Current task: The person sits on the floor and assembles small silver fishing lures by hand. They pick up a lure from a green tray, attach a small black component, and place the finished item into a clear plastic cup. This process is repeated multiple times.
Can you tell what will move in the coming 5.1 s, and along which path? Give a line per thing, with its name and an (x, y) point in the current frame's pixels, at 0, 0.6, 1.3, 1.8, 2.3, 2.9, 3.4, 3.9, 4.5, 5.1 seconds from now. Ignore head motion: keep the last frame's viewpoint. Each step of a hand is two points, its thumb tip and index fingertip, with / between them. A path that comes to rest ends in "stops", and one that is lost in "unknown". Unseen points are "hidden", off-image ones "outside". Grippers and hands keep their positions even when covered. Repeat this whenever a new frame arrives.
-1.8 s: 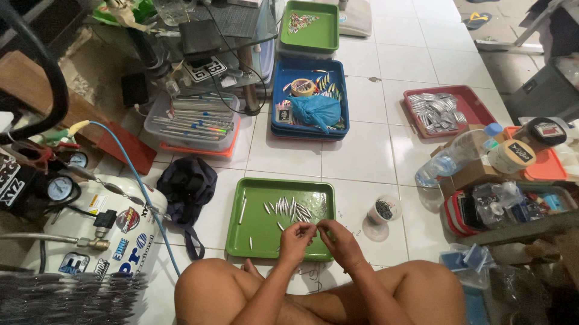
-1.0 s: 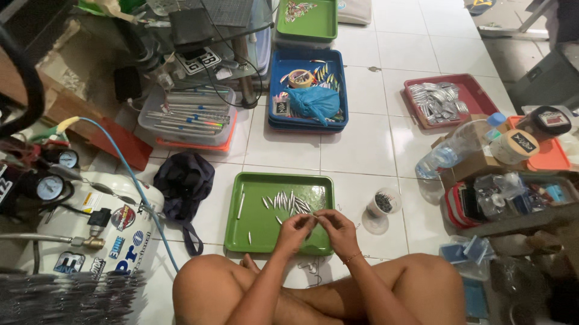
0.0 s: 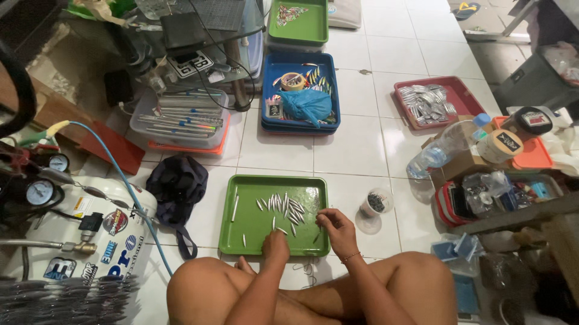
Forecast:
chain of linked silver lures: (318, 227) (318, 225) (316, 229) (316, 229) (315, 231) (315, 231) (316, 231) (317, 231) (307, 231) (296, 225)
small silver lure: (281, 231) (280, 223) (307, 220) (309, 220) (307, 217) (308, 217) (308, 217) (309, 217) (306, 217) (297, 212)
left hand: (285, 245)/(281, 243) (285, 238)/(282, 227) (309, 224)/(303, 215) (307, 227)/(307, 218) (300, 220)/(308, 217) (302, 220)/(310, 219) (302, 220)/(310, 219) (304, 220)/(310, 218) (307, 219)/(309, 215) (297, 213)/(298, 208)
right hand: (319, 216)/(319, 212) (319, 217)/(318, 213) (316, 219)/(315, 213) (318, 217)/(316, 212) (316, 219)/(314, 215) (317, 220)/(314, 217) (316, 219)/(314, 216) (316, 219)/(314, 216) (309, 225)/(308, 216) (348, 243)/(348, 241)

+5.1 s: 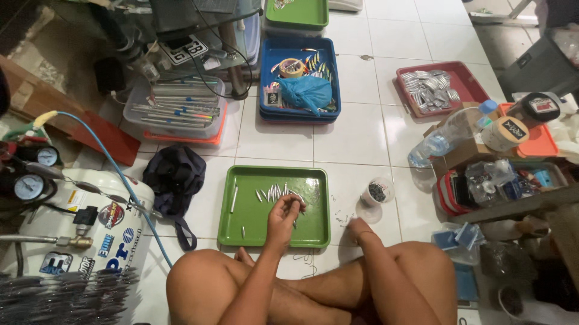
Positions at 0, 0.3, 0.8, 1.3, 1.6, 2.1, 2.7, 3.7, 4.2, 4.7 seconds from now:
chain of linked silver lures: (296, 217) (297, 216) (298, 213) (306, 216) (309, 216) (312, 214) (330, 204) (322, 212) (323, 217) (323, 217)
small silver lure: hidden hidden hidden hidden hidden hidden (293, 221) (312, 210) stops
left hand: (297, 204)/(298, 199) (300, 203)/(301, 199) (300, 204)/(302, 199) (310, 209)/(310, 205) (310, 213)/(312, 207) (310, 209)/(313, 206) (282, 227)/(285, 224) (313, 213)/(313, 206) (308, 209)/(310, 207) (308, 209)/(313, 207)
right hand: (348, 233)/(348, 230) (344, 218)/(343, 214) (342, 220)/(341, 221) (333, 204)/(329, 198) (315, 211)/(313, 205) (318, 208)/(320, 193) (335, 198)/(333, 193) (323, 205)/(321, 199) stops

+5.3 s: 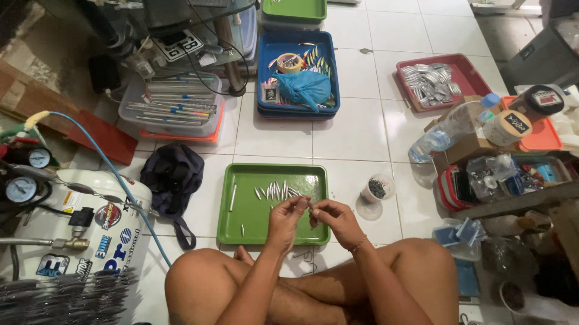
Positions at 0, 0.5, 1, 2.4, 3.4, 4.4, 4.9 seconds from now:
chain of linked silver lures: (312, 217) (294, 211) (293, 212) (310, 210) (333, 200) (314, 223) (313, 220)
small silver lure: (308, 202) (293, 199) (291, 200) hidden hidden hidden hidden
small silver lure: hidden hidden hidden hidden (290, 224) (304, 205) (304, 203)
left hand: (304, 201)/(306, 196) (295, 198)/(301, 198) (292, 198)/(297, 197) (312, 208)/(313, 204) (287, 225)/(288, 225) (300, 203)/(302, 200) (298, 204)/(299, 204)
right hand: (312, 212)/(309, 209) (345, 206)/(347, 202) (337, 213)/(340, 212) (317, 205)/(312, 203) (341, 189)/(338, 186) (312, 205)/(310, 199) (310, 206)/(308, 198)

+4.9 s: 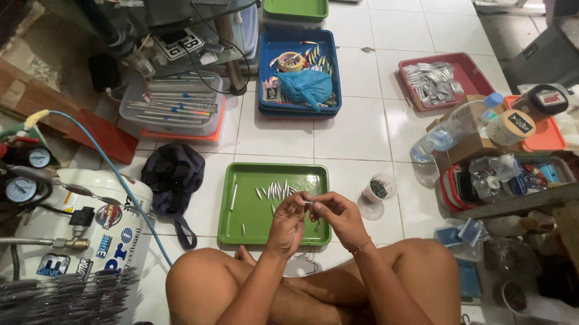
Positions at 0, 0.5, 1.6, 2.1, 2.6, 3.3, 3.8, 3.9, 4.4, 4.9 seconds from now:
chain of linked silver lures: (316, 219) (310, 223) (290, 201) (298, 207) (312, 206) (311, 209) (271, 219) (262, 219) (118, 211) (125, 209)
small silver lure: (307, 202) (305, 207) (284, 189) (293, 195) (308, 199) (308, 204) hidden hidden hidden hidden
left hand: (300, 203)/(301, 204) (302, 202)/(303, 203) (282, 194)/(286, 184) (294, 197)/(296, 192) (313, 207)/(313, 199) (314, 209)/(313, 206) (263, 185)/(265, 177) (230, 177)/(229, 169) (41, 172)/(43, 170) (30, 172)/(38, 174)
right hand: (312, 205)/(311, 198) (309, 210)/(307, 201) (343, 214)/(343, 217) (338, 202)/(342, 200) (323, 199)/(318, 191) (322, 202)/(316, 197) (320, 207)/(321, 199) (324, 217)/(321, 210) (320, 232)/(318, 225) (319, 231)/(317, 226)

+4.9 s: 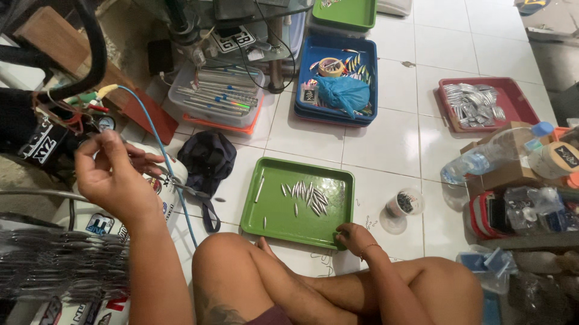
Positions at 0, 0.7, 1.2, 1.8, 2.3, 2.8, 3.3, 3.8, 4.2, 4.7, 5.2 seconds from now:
chain of linked silver lures: (176, 182) (146, 160) hidden hidden hidden hidden hidden hidden hidden hidden hidden
small silver lure: (296, 210) (296, 210) (301, 205) (307, 199) (310, 193) (304, 206) stops
clump of small black hooks: hidden hidden hidden hidden hidden hidden hidden (413, 193) (412, 193) (423, 185) (380, 210)
left hand: (109, 136)/(115, 139) (203, 185)/(176, 186) (295, 213)/(297, 212) (307, 212)/(314, 200) (310, 198)/(318, 190) (305, 209)/(310, 205) (307, 207)/(311, 203) stops
right hand: (338, 236)/(337, 230) (340, 234)/(336, 228) (384, 207)/(385, 203) (397, 206)/(398, 202) (406, 202)/(407, 199) (398, 201)/(403, 203) (404, 198)/(406, 198) (419, 194)/(422, 194) (421, 194)/(424, 193) (433, 187)/(440, 183) (388, 204)/(390, 201)

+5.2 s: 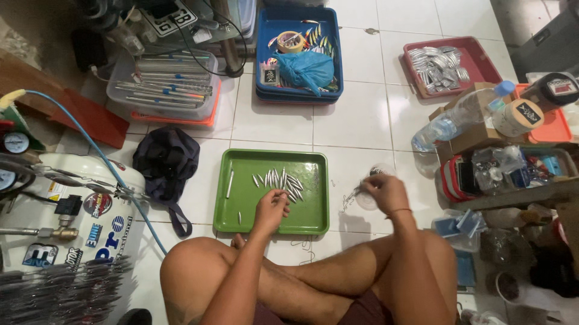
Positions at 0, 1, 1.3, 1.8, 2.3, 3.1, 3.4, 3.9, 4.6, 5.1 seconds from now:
small silver lure: (280, 196) (299, 202) (303, 201) (306, 200) (303, 197) (299, 201) (288, 198) (293, 200) stops
left hand: (283, 196)/(287, 194) (305, 206)/(307, 199) (310, 204)/(310, 201) (308, 203)/(310, 201) (304, 202)/(307, 196) (304, 202)/(306, 198) (291, 197)/(291, 195) (293, 203)/(293, 195) (287, 199)/(292, 196) (298, 203)/(299, 200)
right hand: (362, 185)/(363, 181) (328, 190)/(329, 180) (308, 202)/(306, 194) (314, 201)/(311, 192) (312, 196)/(310, 187) (323, 188)/(324, 187) (352, 210)/(353, 212) (339, 203)/(343, 206) (339, 203)/(341, 203) (325, 193)/(327, 187)

